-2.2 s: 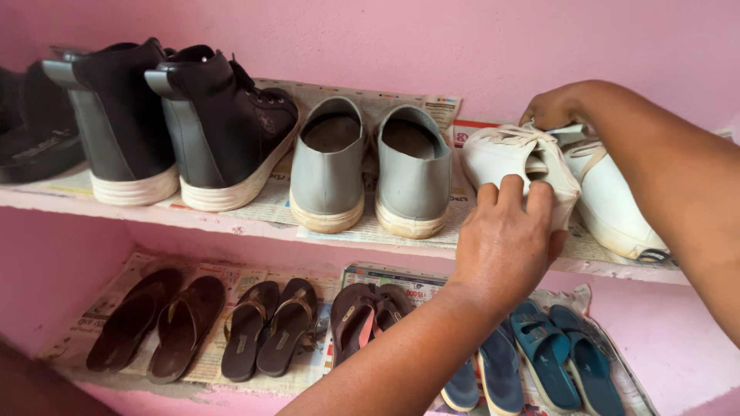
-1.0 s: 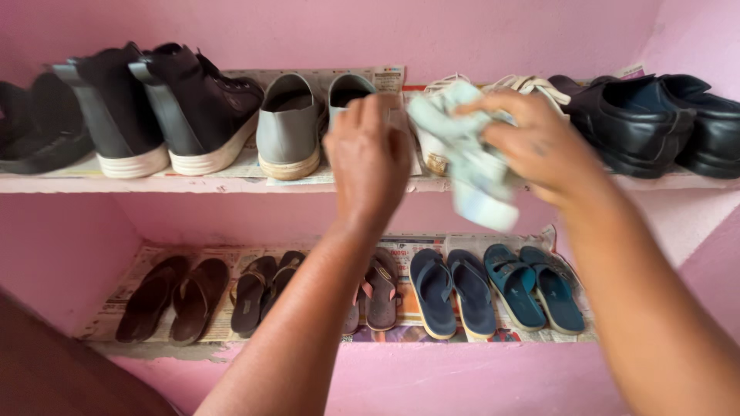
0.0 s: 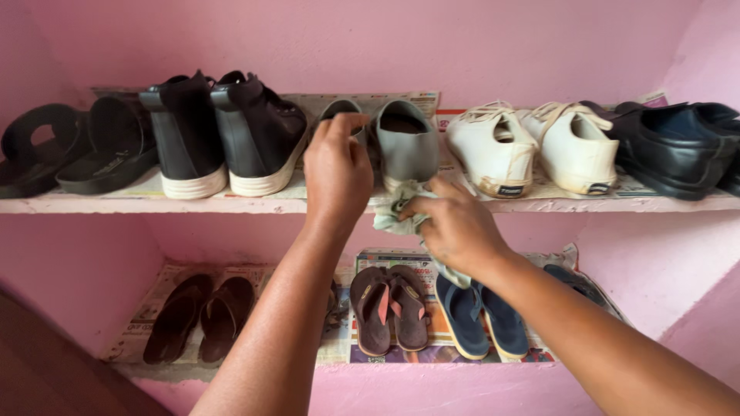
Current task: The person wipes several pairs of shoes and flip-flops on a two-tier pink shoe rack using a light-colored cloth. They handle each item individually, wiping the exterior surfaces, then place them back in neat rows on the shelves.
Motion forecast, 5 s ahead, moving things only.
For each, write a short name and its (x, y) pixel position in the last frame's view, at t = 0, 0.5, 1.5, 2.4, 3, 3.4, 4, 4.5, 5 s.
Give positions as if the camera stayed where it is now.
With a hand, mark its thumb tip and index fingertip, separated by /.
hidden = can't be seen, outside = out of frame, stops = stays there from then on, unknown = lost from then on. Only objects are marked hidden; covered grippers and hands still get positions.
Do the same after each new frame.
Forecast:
light green cloth: (405, 211) (338, 193) (324, 124) (386, 97) (450, 116) (436, 166) (411, 201) (374, 216) (265, 112)
grey slip-on shoe: (341, 121) (338, 138) (334, 152) (319, 146) (319, 146) (319, 146) (324, 143) (335, 149) (335, 149)
grey slip-on shoe: (406, 141) (406, 141) (406, 141) (384, 132) (388, 133) (389, 130) (397, 148) stops
black high-top sneaker: (185, 139) (185, 139) (185, 139) (185, 139) (185, 139) (185, 139) (185, 139) (185, 139) (167, 95)
black high-top sneaker: (259, 134) (259, 134) (259, 134) (259, 134) (259, 134) (259, 134) (259, 134) (259, 134) (241, 129)
left hand: (348, 142)/(358, 121) (296, 126)/(300, 125) (345, 180)/(320, 129) (375, 167)/(370, 118) (396, 171)/(380, 140) (392, 169)/(383, 136) (377, 169)/(381, 147) (298, 149)/(301, 127) (202, 116)/(220, 76)
right hand: (429, 213)/(404, 203) (354, 219)/(334, 210) (322, 102)/(308, 115) (385, 94)/(373, 108) (441, 106)/(435, 105) (448, 178)/(434, 159) (412, 231)/(413, 200) (378, 242)/(361, 215) (271, 164)/(268, 117)

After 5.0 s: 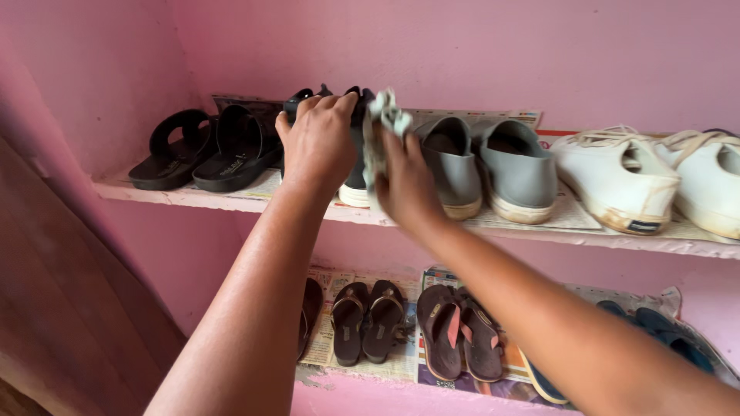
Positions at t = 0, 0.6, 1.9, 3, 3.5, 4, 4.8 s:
light green cloth: (384, 129) (285, 188) (276, 132) (384, 105) (370, 22) (245, 172) (163, 180)
black high-top sneaker: (301, 110) (297, 135) (292, 138) (270, 130) (263, 140) stops
black high-top sneaker: (357, 144) (350, 146) (350, 146) (335, 148) (328, 145) stops
black slide sandal: (173, 150) (173, 150) (173, 150) (173, 150) (160, 160) (183, 151) (188, 147)
left hand: (331, 131)/(350, 94) (238, 101)/(257, 92) (324, 164)/(279, 150) (340, 161)/(259, 109) (214, 142)/(201, 136) (200, 178)/(176, 146) (117, 146)/(138, 146)
right hand: (382, 180)/(385, 135) (317, 209)/(302, 209) (294, 109)/(291, 131) (390, 105)/(385, 101) (311, 68)/(309, 46) (222, 141)/(222, 132) (158, 171)/(154, 166)

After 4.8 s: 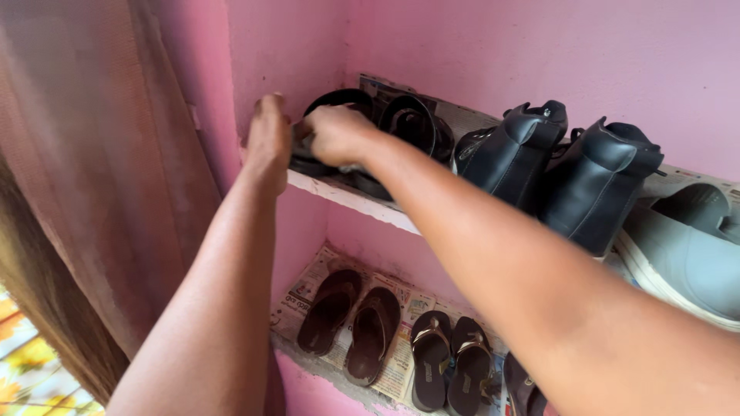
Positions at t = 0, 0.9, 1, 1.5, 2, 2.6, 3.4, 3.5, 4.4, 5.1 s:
light green cloth: (306, 150) (396, 212) (392, 214) (544, 233) (594, 247) outside outside outside outside outside
black high-top sneaker: (509, 156) (509, 156) (509, 156) (509, 156) (514, 155) (499, 178) stops
black high-top sneaker: (599, 185) (599, 185) (599, 185) (599, 185) (575, 167) (546, 199) stops
black slide sandal: (330, 116) (323, 111) (319, 111) (298, 114) stops
black slide sandal: (405, 136) (406, 127) (397, 128) (415, 149) stops
left hand: (270, 96)/(282, 100) (324, 150)/(298, 110) (323, 152)/(292, 112) (426, 102)/(409, 81) (503, 175)/(484, 135) (730, 228)/(713, 179) (701, 297)/(692, 247) (703, 297)/(695, 246) outside outside
right hand: (308, 139)/(300, 130) (353, 179)/(393, 181) (347, 181)/(381, 184) (556, 195)/(537, 162) (575, 186)/(597, 180) outside outside outside outside outside

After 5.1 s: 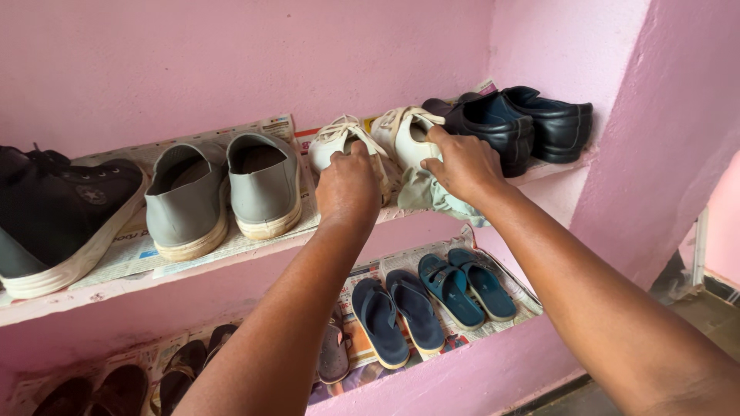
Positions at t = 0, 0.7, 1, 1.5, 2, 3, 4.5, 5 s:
light green cloth: (434, 194) (508, 197) (462, 270) (298, 328) (128, 378) (52, 383) stops
black leather dress shoe: (486, 127) (486, 127) (486, 127) (486, 127) (486, 127) (486, 127) (479, 132) (507, 176)
left hand: (367, 173)/(358, 159) (479, 195)/(459, 138) (477, 314)/(433, 237) (289, 340)/(281, 321) (114, 394)/(96, 381) (368, 302)/(374, 295) (512, 161)/(489, 120) (518, 219)/(525, 183)
right hand: (423, 165)/(430, 139) (497, 154)/(501, 157) (445, 226)/(450, 246) (310, 349)/(277, 321) (143, 396)/(137, 353) (434, 230)/(425, 232) (544, 139)/(568, 111) (555, 199)/(559, 193)

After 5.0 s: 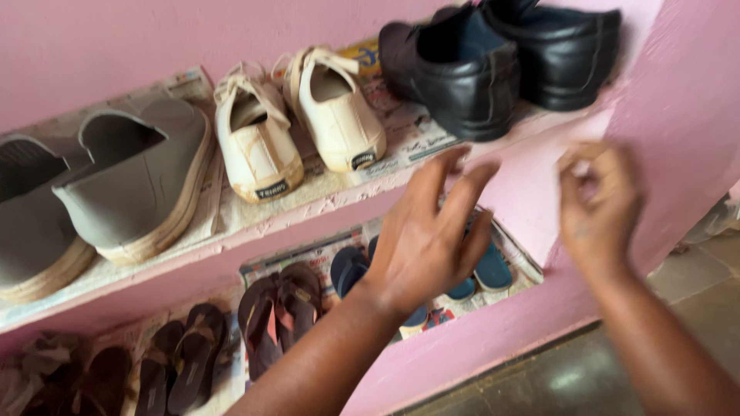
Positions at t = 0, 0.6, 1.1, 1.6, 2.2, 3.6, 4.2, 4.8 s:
teal slide sandal: (490, 263) (471, 229) (473, 240) (471, 233) (459, 247) stops
navy blue flip-flop: (347, 268) (347, 268) (347, 268) (347, 268) (352, 297) stops
navy blue flip-flop: (387, 277) (387, 277) (388, 254) (392, 275) (391, 274) (372, 288) stops
left hand: (485, 213)/(490, 163) (434, 290)/(435, 248) (422, 300)/(418, 258) (397, 312)/(388, 277) (338, 338)/(330, 313) (206, 392)/(201, 362) (194, 388)/(194, 355) (188, 393)/(190, 358)
right hand: (561, 166)/(565, 157) (455, 265)/(453, 245) (457, 264)/(455, 247) (458, 260)/(456, 250) (362, 309)/(363, 286) (258, 357)/(262, 329) (264, 325)/(282, 303) (280, 325)/(289, 301)

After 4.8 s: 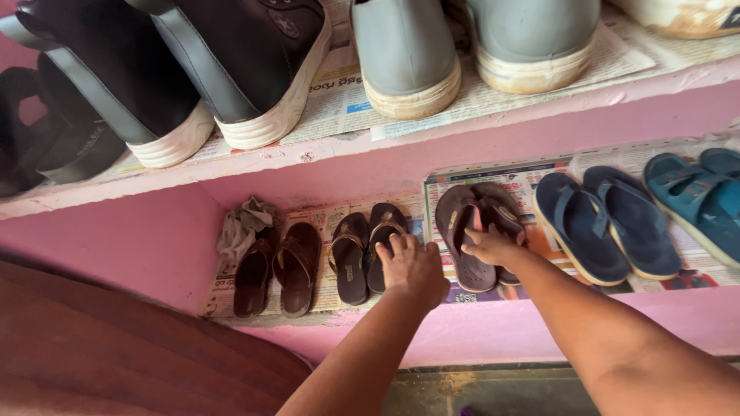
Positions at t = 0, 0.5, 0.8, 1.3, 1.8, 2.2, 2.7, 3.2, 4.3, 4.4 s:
dark flip-flop with gold strap: (350, 258) (350, 258) (350, 258) (350, 258) (353, 258) (359, 263) (371, 254) (368, 245) (373, 238) (373, 238)
dark flip-flop with gold strap: (386, 237) (386, 237) (386, 237) (386, 237) (392, 242) (396, 241) (410, 238) (413, 236) (420, 239) (420, 239)
left hand: (431, 279)/(424, 249) (416, 303)/(405, 272) (406, 332)/(388, 301) (353, 328)/(336, 296) (330, 308)/(322, 282) (325, 309)/(316, 281) (332, 305)/(319, 281) (382, 302)/(374, 273) (368, 290)/(393, 262) (371, 289)/(395, 264)
right hand: (462, 248)/(468, 228) (479, 266)/(483, 251) (455, 278)/(456, 261) (384, 286)/(383, 260) (356, 285)/(366, 259) (357, 272)/(375, 247) (371, 265)/(384, 238) (401, 287)/(407, 256) (419, 290)/(426, 259) (416, 290)/(427, 259)

